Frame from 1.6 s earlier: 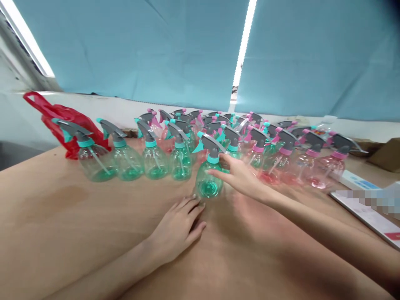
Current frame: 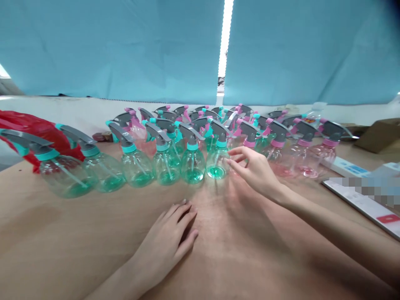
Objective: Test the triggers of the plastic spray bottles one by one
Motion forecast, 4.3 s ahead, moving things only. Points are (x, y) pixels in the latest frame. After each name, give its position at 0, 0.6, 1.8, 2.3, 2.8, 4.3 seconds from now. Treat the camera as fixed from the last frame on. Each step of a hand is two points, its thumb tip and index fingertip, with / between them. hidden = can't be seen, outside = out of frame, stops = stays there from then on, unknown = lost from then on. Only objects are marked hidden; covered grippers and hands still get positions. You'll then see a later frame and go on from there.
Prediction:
green spray bottle with grey and teal trigger: (218, 157) (222, 156) (326, 200) (329, 181) (312, 176) (310, 178)
left hand: (195, 230)/(199, 214) (205, 217)/(209, 207) (316, 241)/(294, 189) (248, 204)/(246, 184) (246, 202)/(243, 186) (246, 202)/(244, 187)
right hand: (226, 161)/(226, 156) (216, 160)/(222, 148) (313, 178)/(305, 171) (300, 165)/(323, 169) (290, 157)/(299, 166) (284, 168)/(272, 150)

